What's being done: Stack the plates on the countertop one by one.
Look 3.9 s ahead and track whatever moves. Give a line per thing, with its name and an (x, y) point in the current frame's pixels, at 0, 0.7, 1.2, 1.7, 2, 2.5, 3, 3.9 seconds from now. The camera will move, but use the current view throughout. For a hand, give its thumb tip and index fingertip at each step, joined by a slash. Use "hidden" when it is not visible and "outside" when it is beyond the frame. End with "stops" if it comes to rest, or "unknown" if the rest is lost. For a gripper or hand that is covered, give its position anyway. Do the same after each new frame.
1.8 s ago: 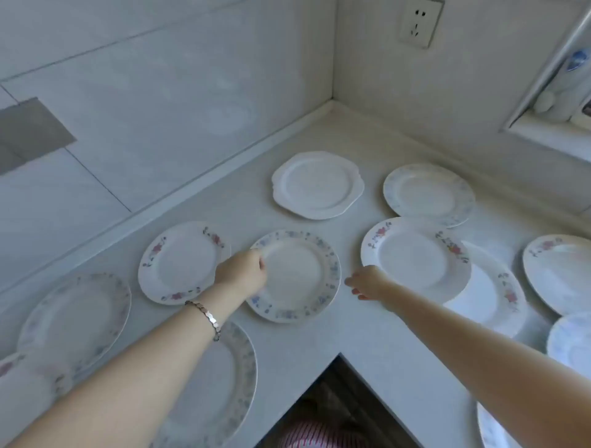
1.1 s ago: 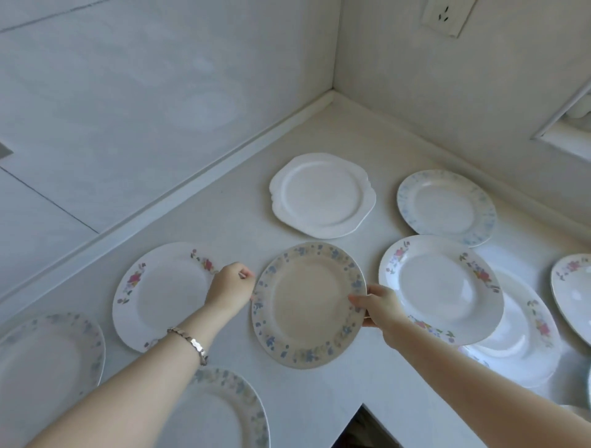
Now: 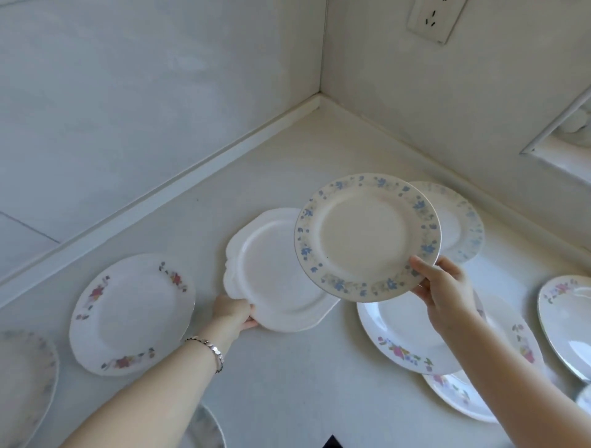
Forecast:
blue floral rimmed plate: (368, 237) (294, 348) (283, 347) (282, 346) (285, 355) (286, 356) (286, 356) hidden
white scalloped plate: (282, 269) (272, 351) (276, 351) (282, 361) stops
blue-green leaf rimmed plate: (189, 438) (189, 438) (189, 438) (189, 438) (189, 438) (189, 438) outside (301, 347)
left hand: (250, 311)/(254, 298) (223, 386)/(222, 378) (217, 389)/(216, 383) (222, 352)/(211, 332) (225, 366)/(213, 362) (123, 428)/(117, 410) outside (239, 370)/(211, 356)
right hand: (411, 259)/(416, 260) (341, 359)/(340, 356) (327, 362)/(335, 375) (331, 352)/(346, 337) (329, 360)/(348, 351) outside/(198, 412) (178, 443)/(193, 421) (312, 317)/(318, 315)

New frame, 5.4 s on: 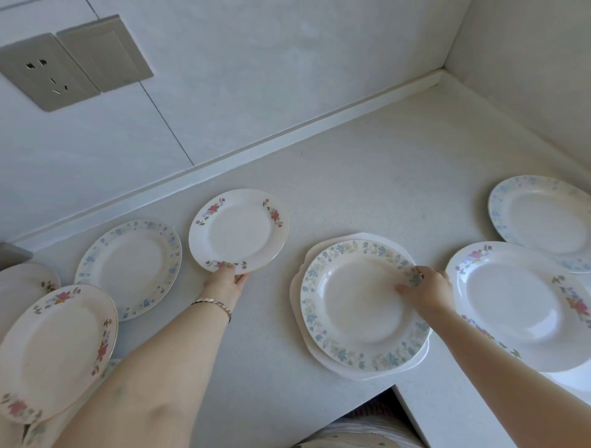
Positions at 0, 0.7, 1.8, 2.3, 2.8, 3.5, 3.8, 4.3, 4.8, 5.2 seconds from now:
pink flower plate: (238, 231) (376, 298) (362, 298) (362, 298) (362, 298) (362, 298) (362, 298) (362, 298) hidden hidden
gold-rimmed pink flower plate: (55, 353) (55, 353) (55, 353) (55, 353) (62, 346) (228, 297) (271, 273) (431, 199) (439, 227) (434, 245)
blue floral rimmed plate: (128, 269) (128, 269) (128, 269) (128, 269) (128, 269) (120, 268) (113, 273) (320, 288) (362, 305) (368, 308)
left hand: (239, 268)/(240, 261) (316, 304)/(314, 300) (294, 299)/(290, 307) (76, 370)/(88, 374) outside/(3, 366) (101, 303)/(103, 295) (86, 306)/(87, 296) (264, 301)/(267, 294) (304, 311)/(309, 305) (317, 315)/(307, 318)
right hand: (398, 285)/(416, 266) (421, 293)/(432, 292) (389, 295)/(410, 274) (133, 328)/(143, 340) (107, 332)/(104, 333) (263, 302)/(257, 306) (306, 294)/(304, 296) (474, 237)/(476, 234) (490, 260)/(490, 257) (488, 276)/(491, 278)

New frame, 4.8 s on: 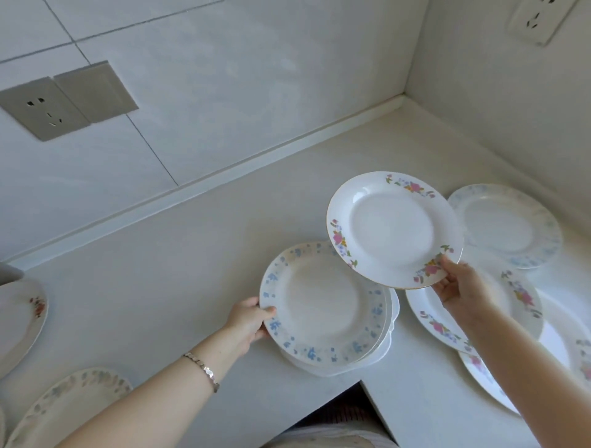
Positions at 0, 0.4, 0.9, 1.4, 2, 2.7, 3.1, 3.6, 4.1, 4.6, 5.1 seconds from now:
gold-rimmed pink flower plate: (394, 230) (391, 246) (358, 295) (337, 308) (336, 306) (338, 300) stops
grey-green leaf rimmed plate: (69, 416) (69, 416) (69, 416) (69, 416) (69, 416) (69, 416) (69, 416) (67, 437) (79, 405) (147, 344) (338, 285)
pale blue floral rimmed plate: outside outside outside outside outside outside outside outside outside (35, 404) (206, 263)
left hand: (274, 312)/(277, 305) (286, 315)/(276, 318) (280, 305)/(285, 286) (269, 306)/(278, 286) (276, 304)/(276, 292) (223, 306)/(228, 297) (34, 409)/(48, 403) outside outside outside (149, 278)/(145, 282)
right hand: (435, 256)/(434, 253) (434, 270)/(436, 271) (405, 306)/(407, 309) (382, 319)/(386, 335) (376, 311)/(394, 292) (279, 331)/(276, 325) (117, 387)/(149, 372) (130, 373)/(126, 380) (151, 350)/(141, 358) (220, 307)/(209, 311) (398, 271)/(397, 272)

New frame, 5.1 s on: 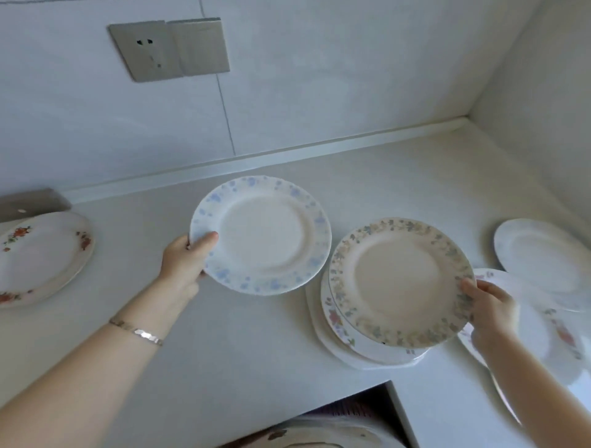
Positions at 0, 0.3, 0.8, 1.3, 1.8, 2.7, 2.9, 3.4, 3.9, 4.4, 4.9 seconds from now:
grey-green leaf rimmed plate: (402, 283) (411, 298) (383, 303) (381, 301) hidden hidden hidden hidden hidden hidden hidden
pale blue floral rimmed plate: (260, 235) (288, 227) (295, 229) (294, 242) (378, 295) (378, 302) (380, 303) (379, 290) stops
orange flower plate: (39, 259) (39, 259) (39, 259) (39, 259) (39, 259) (39, 259) (39, 259) (39, 259) (39, 259) (57, 251) (265, 239)
left hand: (215, 235)/(214, 238) (252, 232)/(253, 231) (260, 226)/(260, 226) (261, 241)/(260, 241) (331, 275)/(332, 277) (346, 286)/(324, 263) (343, 286)/(315, 263) (249, 277)/(259, 275) (49, 285)/(57, 286) (57, 275)/(51, 272) (209, 264)/(212, 254)
right hand: (458, 283)/(460, 283) (458, 301)/(462, 304) (444, 299)/(432, 308) (424, 302)/(442, 294) (425, 283)/(441, 277) (428, 305)/(441, 291) (426, 300)/(442, 289) (346, 275)/(344, 259) (189, 257)/(188, 255) (199, 263)/(198, 263) (336, 225)/(320, 236)

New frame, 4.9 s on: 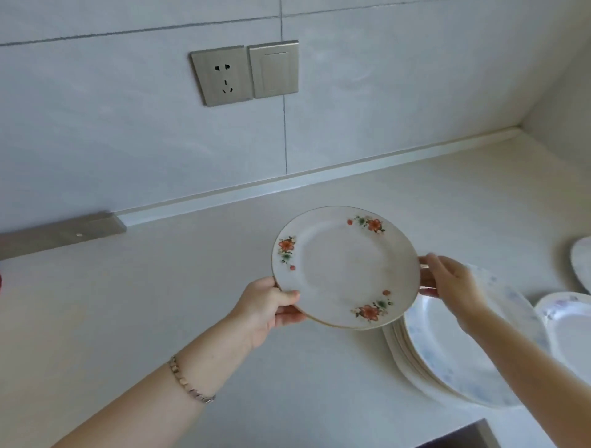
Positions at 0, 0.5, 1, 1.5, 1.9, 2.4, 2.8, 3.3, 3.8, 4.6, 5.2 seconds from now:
orange flower plate: (345, 267) (488, 338) (468, 337) (461, 330) (461, 329) (457, 328) (461, 327) (461, 327) hidden hidden hidden
pink flower plate: (568, 333) (568, 333) (568, 333) (568, 333) (568, 333) outside outside (473, 334) (465, 330) (474, 329) (485, 337)
pink flower plate: outside outside outside outside outside outside outside outside outside outside (517, 335)
left hand: (297, 297)/(303, 288) (436, 344)/(433, 338) (420, 337)/(414, 334) (408, 285)/(419, 298) (408, 287)/(411, 298) (406, 299)/(409, 288) (408, 293)/(400, 280) (439, 295)/(420, 275) (431, 300)/(417, 274) (430, 296)/(411, 270) (428, 274)/(425, 276)
right hand: (427, 254)/(409, 265) (564, 356)/(573, 342) (545, 357)/(544, 345) (543, 333)/(532, 322) (567, 338)/(545, 327) outside outside (569, 377)/(559, 369) (549, 359)/(549, 359) outside (581, 395)/(576, 384)

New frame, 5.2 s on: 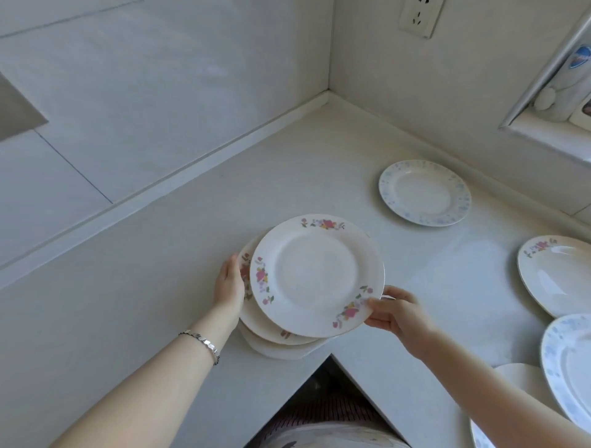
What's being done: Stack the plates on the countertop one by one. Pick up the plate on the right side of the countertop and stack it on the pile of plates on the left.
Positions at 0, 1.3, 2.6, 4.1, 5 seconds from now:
pink flower plate: (317, 275) (297, 278) hidden hidden hidden
blue floral rimmed plate: (425, 192) (426, 187) (296, 278) (293, 280) hidden
blue floral rimmed plate: (573, 369) (573, 369) (573, 369) (573, 369) (564, 384)
left hand: (235, 254)/(246, 255) (249, 263)/(241, 257) (242, 257)/(241, 249) (440, 329)/(443, 339) (509, 377)/(508, 370)
right hand: (365, 303)/(361, 296) (415, 216)/(416, 214) (343, 301)/(348, 304) (550, 365)/(541, 363) outside

